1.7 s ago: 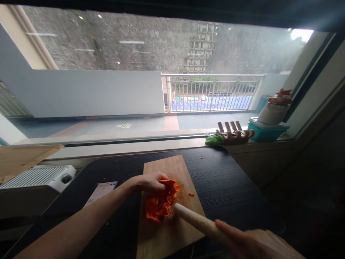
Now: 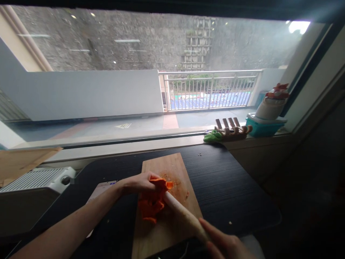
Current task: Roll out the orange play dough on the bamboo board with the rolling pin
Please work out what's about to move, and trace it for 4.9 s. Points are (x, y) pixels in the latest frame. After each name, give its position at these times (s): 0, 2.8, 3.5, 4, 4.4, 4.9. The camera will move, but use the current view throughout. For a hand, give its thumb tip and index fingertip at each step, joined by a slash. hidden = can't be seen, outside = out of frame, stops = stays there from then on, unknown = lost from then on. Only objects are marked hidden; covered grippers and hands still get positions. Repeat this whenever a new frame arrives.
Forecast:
orange play dough: (154, 199) (148, 197) (151, 193) stops
wooden rolling pin: (189, 219) (182, 220) (182, 219) (175, 200) (181, 208) (174, 205)
left hand: (159, 194)/(160, 196) (148, 187)/(149, 176) stops
right hand: (214, 238)/(204, 216) (210, 244)/(189, 224) (206, 230)/(175, 205) (205, 220)/(177, 195) (204, 225)/(180, 203) (202, 220)/(178, 201)

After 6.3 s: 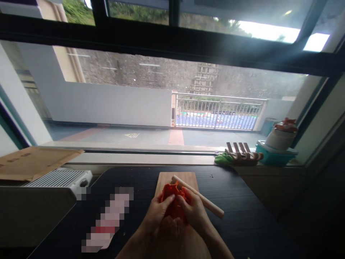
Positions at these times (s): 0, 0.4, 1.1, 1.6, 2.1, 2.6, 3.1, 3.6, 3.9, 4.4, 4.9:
orange play dough: (176, 201) (176, 207) (176, 204) (173, 210) (155, 213) (164, 207) (174, 203) (172, 209) (172, 205) (168, 197) (171, 195)
left hand: (176, 194)/(174, 191) (174, 205)/(175, 201) (176, 194)/(177, 194) (174, 199)/(173, 197) (160, 198)/(159, 194) (166, 197)/(163, 195) (170, 190)/(174, 193) (172, 187)/(173, 193) (168, 187)/(173, 189) (172, 197)/(168, 189) (160, 192)/(166, 189)
right hand: (177, 194)/(175, 192) (187, 189)/(181, 193) (183, 193)/(181, 192) (174, 195)/(172, 195) (156, 193)/(158, 196) (170, 194)/(167, 202) (185, 193)/(180, 191) (179, 192)/(175, 194) (177, 191)/(174, 192) (186, 219)/(182, 199) (180, 197)/(176, 195)

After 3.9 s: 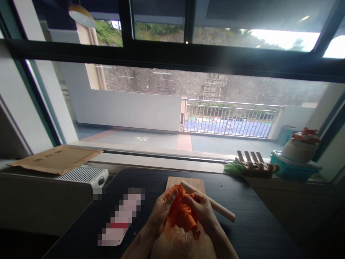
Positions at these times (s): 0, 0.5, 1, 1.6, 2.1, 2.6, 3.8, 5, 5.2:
orange play dough: (181, 210) (177, 201) (180, 201) (166, 200) (175, 206) (180, 208) (159, 203) (179, 215) (183, 216)
left hand: (178, 191)/(182, 194) (181, 202)/(177, 194) (169, 196)/(175, 194) (165, 197)/(170, 193) (176, 206)/(175, 198) (182, 210)/(180, 199) (155, 196)/(157, 190) (178, 208)/(180, 203) (176, 205)/(178, 199)
right hand: (186, 196)/(183, 197) (195, 225)/(191, 205) (188, 203)/(184, 201) (185, 199)/(179, 215) (192, 195)/(188, 201) (197, 193)/(191, 197) (210, 231)/(205, 233) (190, 203)/(187, 199) (190, 203)/(187, 203)

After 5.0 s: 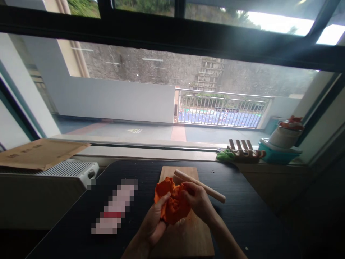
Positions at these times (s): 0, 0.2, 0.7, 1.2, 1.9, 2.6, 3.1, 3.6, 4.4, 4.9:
orange play dough: (173, 201) (177, 201) (178, 209) (178, 212) (178, 213) (177, 203) (177, 211) (178, 199) (177, 199) (169, 196)
left hand: (172, 195)/(174, 190) (170, 192)/(171, 186) (173, 189)/(172, 187) (178, 192)/(181, 191) (179, 189)/(180, 187) (173, 185)/(177, 187) (180, 191)/(182, 193) (177, 194)/(179, 193) (177, 193)/(176, 189) (161, 185)/(173, 183)
right hand: (184, 189)/(181, 186) (184, 189)/(180, 190) (183, 187)/(180, 195) (180, 189)/(177, 195) (179, 186)/(178, 192) (179, 189)/(178, 195) (180, 189)/(178, 191) (185, 185)/(181, 189) (179, 187)/(179, 191) (187, 177)/(184, 187)

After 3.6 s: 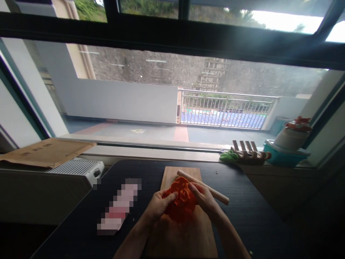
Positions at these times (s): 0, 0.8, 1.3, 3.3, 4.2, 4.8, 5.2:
orange play dough: (181, 199) (180, 200) (172, 196) hidden (163, 192) (174, 200) (172, 198)
wooden rolling pin: (203, 186) (203, 186) (203, 187) (166, 187) (181, 180) (186, 186) (186, 186)
left hand: (180, 195)/(182, 194) (180, 194)/(179, 190) (164, 185)/(176, 184) unknown
right hand: (188, 186)/(184, 190) (182, 187)/(182, 192) (190, 178)/(187, 188) (164, 177)/(168, 164) (184, 190)/(182, 175) (177, 181)/(177, 187) (184, 178)/(179, 190)

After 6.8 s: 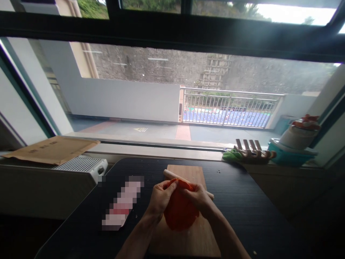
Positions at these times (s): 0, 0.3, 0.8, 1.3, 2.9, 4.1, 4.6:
orange play dough: (181, 206) (186, 198) (182, 188) (180, 185) hidden (160, 196) (165, 205)
wooden rolling pin: (189, 184) (189, 184) (189, 184) (189, 184) (170, 185) (169, 207) (169, 195)
left hand: (180, 182)/(180, 183) (178, 187)/(182, 189) (175, 188)/(179, 190) (172, 192)/(179, 189) unknown
right hand: (180, 189)/(178, 192) (188, 181)/(184, 186) (188, 186)/(184, 188) unknown

